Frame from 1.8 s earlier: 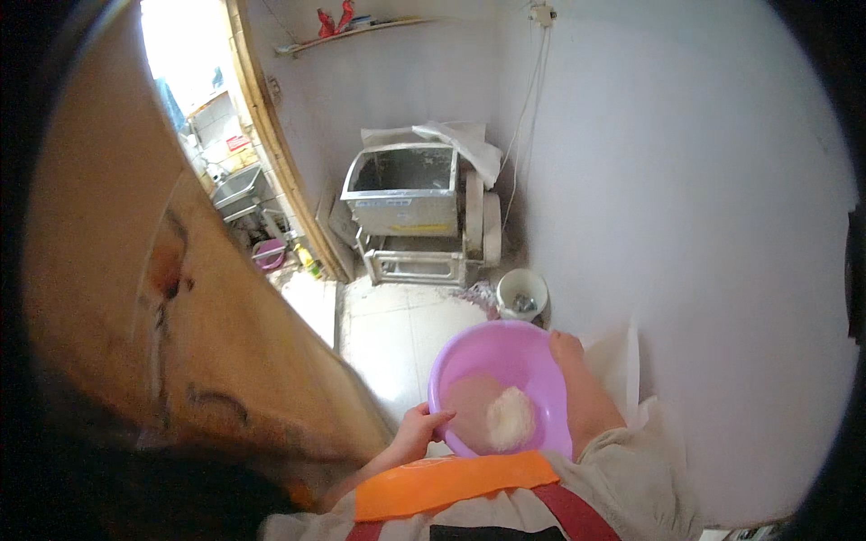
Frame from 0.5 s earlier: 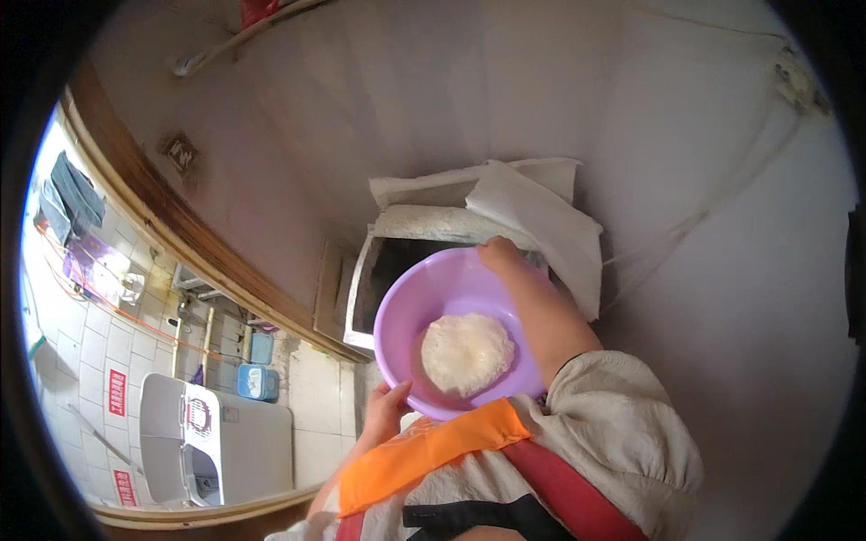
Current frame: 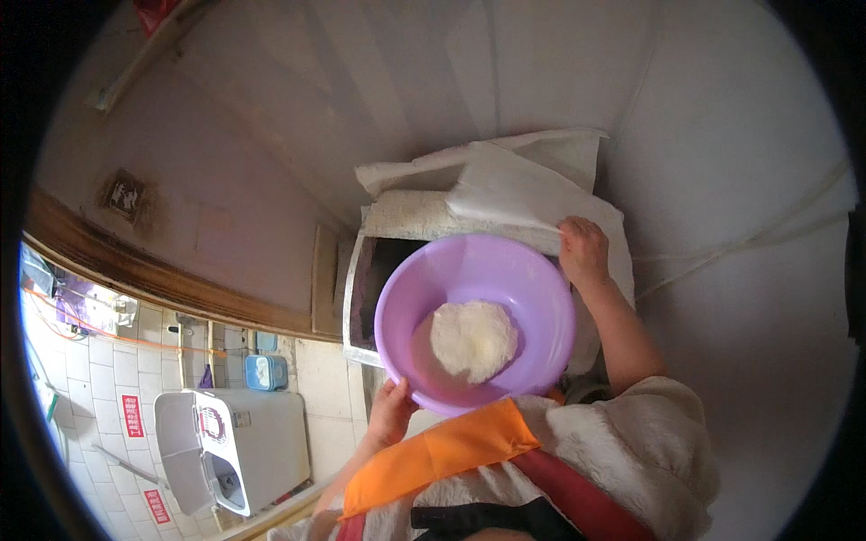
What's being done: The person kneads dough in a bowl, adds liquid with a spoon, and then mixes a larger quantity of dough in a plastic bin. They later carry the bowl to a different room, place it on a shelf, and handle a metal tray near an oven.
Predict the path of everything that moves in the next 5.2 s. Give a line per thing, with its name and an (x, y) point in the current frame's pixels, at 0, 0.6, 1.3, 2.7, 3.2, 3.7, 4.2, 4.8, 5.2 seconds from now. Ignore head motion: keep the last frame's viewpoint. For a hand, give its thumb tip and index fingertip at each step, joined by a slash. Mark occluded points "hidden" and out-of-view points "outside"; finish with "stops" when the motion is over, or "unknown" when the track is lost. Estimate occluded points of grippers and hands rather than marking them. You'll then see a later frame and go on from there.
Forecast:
purple plastic basin: (474, 325) (494, 353) outside hidden hidden hidden hidden hidden hidden
white woven sack cover: (541, 210) (462, 307) outside hidden hidden hidden hidden hidden hidden
left hand: (399, 374)/(413, 372) (392, 353)/(387, 343) (113, 413)/(146, 227) (345, 254)/(341, 216) (353, 455)/(330, 436) outside outside outside unknown
right hand: (562, 240)/(560, 236) (553, 322)/(577, 297) unknown

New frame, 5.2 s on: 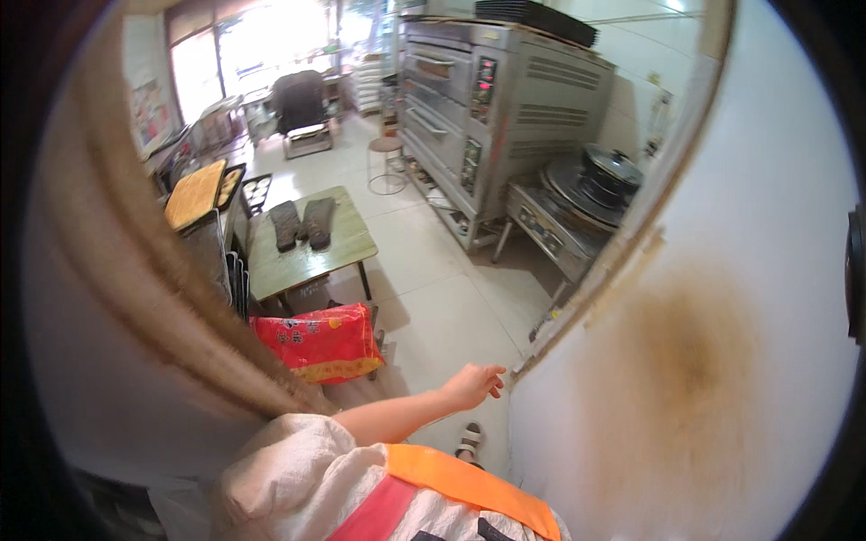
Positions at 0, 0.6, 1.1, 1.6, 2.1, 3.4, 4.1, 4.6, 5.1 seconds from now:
red and yellow millet bag: (319, 344) (319, 344) (319, 344) (319, 344) (319, 344) (290, 321) (320, 229) (367, 209) (496, 264)
dark quilted oven mitt: (318, 222) (318, 222) (318, 222) (317, 224) (308, 198) (288, 218) stops
left hand: (504, 383)/(508, 381) (347, 305)/(342, 299) (330, 235)/(329, 243) (320, 249)/(304, 267) (314, 210)/(311, 214) (325, 323)/(328, 335) (358, 236)/(356, 237) (409, 207)/(405, 204) (484, 254)/(481, 253)
right hand: (515, 489)/(515, 492) (526, 289)/(525, 291) (489, 245)/(489, 247) (429, 175)/(429, 178) (399, 179)/(401, 182) (390, 180)/(388, 179) (336, 216)/(339, 227) (352, 232)/(357, 251) (463, 304)/(465, 315)

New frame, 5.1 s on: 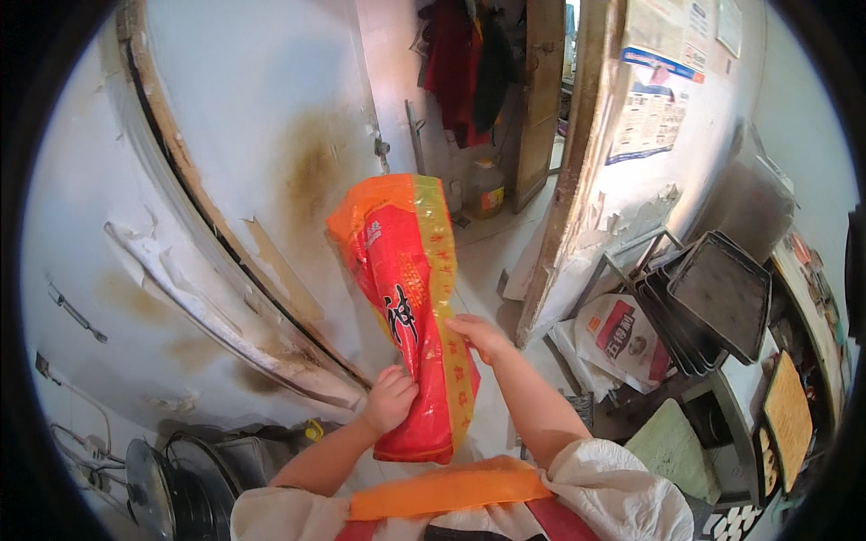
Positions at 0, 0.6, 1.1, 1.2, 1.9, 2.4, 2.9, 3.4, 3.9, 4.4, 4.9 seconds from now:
red and yellow millet bag: (413, 318) (446, 150) (506, 132) (489, 127) (496, 149) (488, 133) (524, 169) (570, 139) (616, 101) (650, 88) (671, 122)
left hand: (413, 393)/(417, 388) (384, 204)/(384, 208) (442, 145)/(432, 135) (447, 136)/(441, 135) (442, 141)/(447, 145) (466, 140)/(471, 141) (486, 140)/(487, 140) (571, 133)/(574, 133) (597, 93)/(600, 91) (642, 84)/(646, 83) (633, 110)/(631, 110)
right hand: (449, 323)/(447, 325) (500, 157)/(498, 157) (524, 160)/(522, 160) (511, 161)/(510, 161) (520, 164)/(521, 164) (514, 152)/(512, 153) (577, 189)/(577, 190) (562, 173)/(586, 168) (624, 138)/(630, 132) (647, 106)/(656, 97) (663, 125)/(671, 120)

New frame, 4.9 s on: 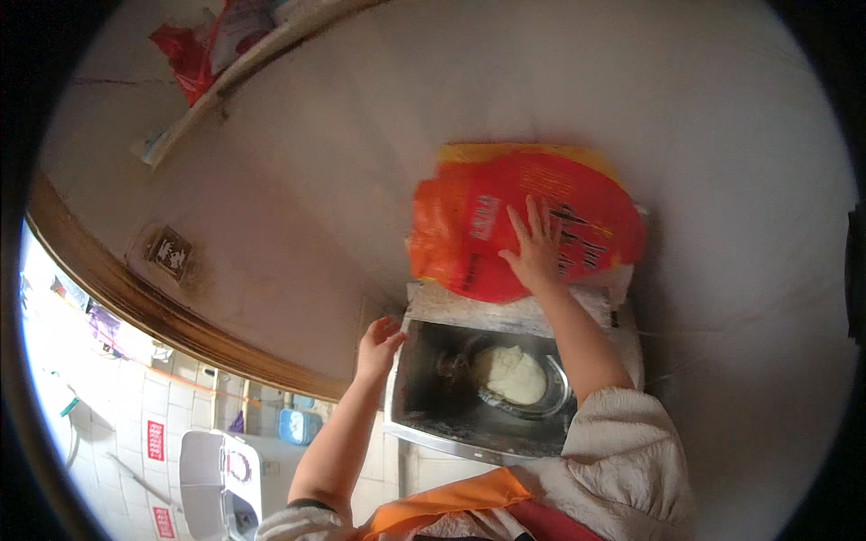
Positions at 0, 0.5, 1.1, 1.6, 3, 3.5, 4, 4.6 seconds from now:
red and yellow millet bag: (525, 223) (540, 244) (559, 242) (559, 242) hidden hidden hidden hidden
left hand: (399, 331)/(390, 315) (286, 318)/(266, 296) (383, 351)/(373, 330) (556, 532)/(562, 521) unknown
right hand: (504, 253)/(513, 209) (526, 261)/(530, 256) (564, 335)/(572, 326) outside unknown

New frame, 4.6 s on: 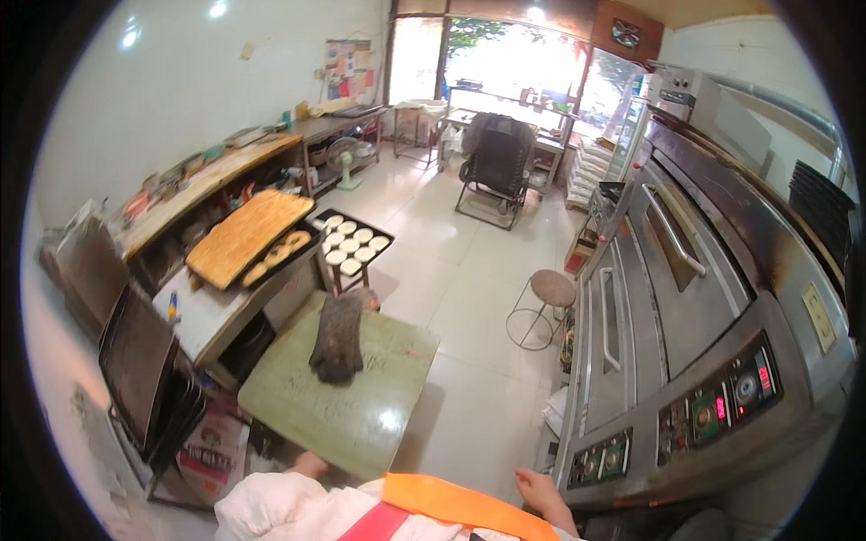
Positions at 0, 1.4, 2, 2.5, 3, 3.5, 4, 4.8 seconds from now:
upper steel oven door: (683, 250) (611, 212) (625, 197) (627, 182) (628, 170) stops
black folding recliner chair: (497, 162) (497, 162) (497, 162) (497, 162) (497, 162) (497, 162) (497, 162) (503, 124)
left hand: (333, 468)/(328, 464) (487, 232)/(484, 232) (457, 243)/(451, 245) (450, 256)/(443, 261) (501, 162)/(505, 173) (465, 136)/(472, 145) (442, 120)/(440, 122) (484, 130)/(485, 129)
right hand: (531, 484)/(529, 470) (592, 233)/(594, 237) (626, 238)/(633, 233) unknown

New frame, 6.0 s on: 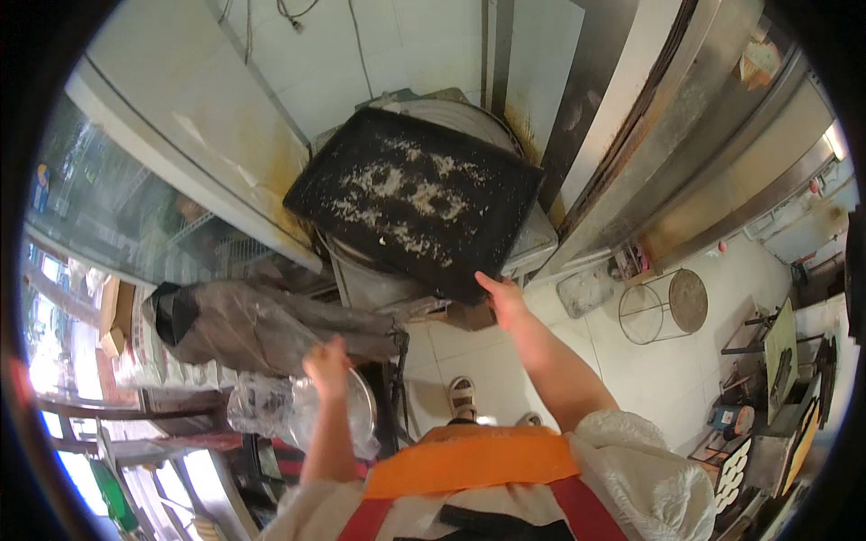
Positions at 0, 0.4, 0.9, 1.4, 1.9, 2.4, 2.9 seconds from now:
black baking tray with crumbs: (413, 203) (440, 244) (571, 379) (668, 403) (772, 372) (794, 308) (813, 274)
left hand: (340, 335)/(341, 352) (391, 304)/(405, 303) (482, 414)/(480, 414) (600, 393)/(595, 390) (745, 339)/(740, 342) (767, 289)/(763, 286) (798, 253)/(795, 256)
right hand: (481, 280)/(483, 280) (502, 348)/(501, 342) (603, 444)/(598, 444) (646, 460)/(640, 460) (714, 439)/(707, 439) (769, 364)/(765, 364) (790, 322)/(786, 323)

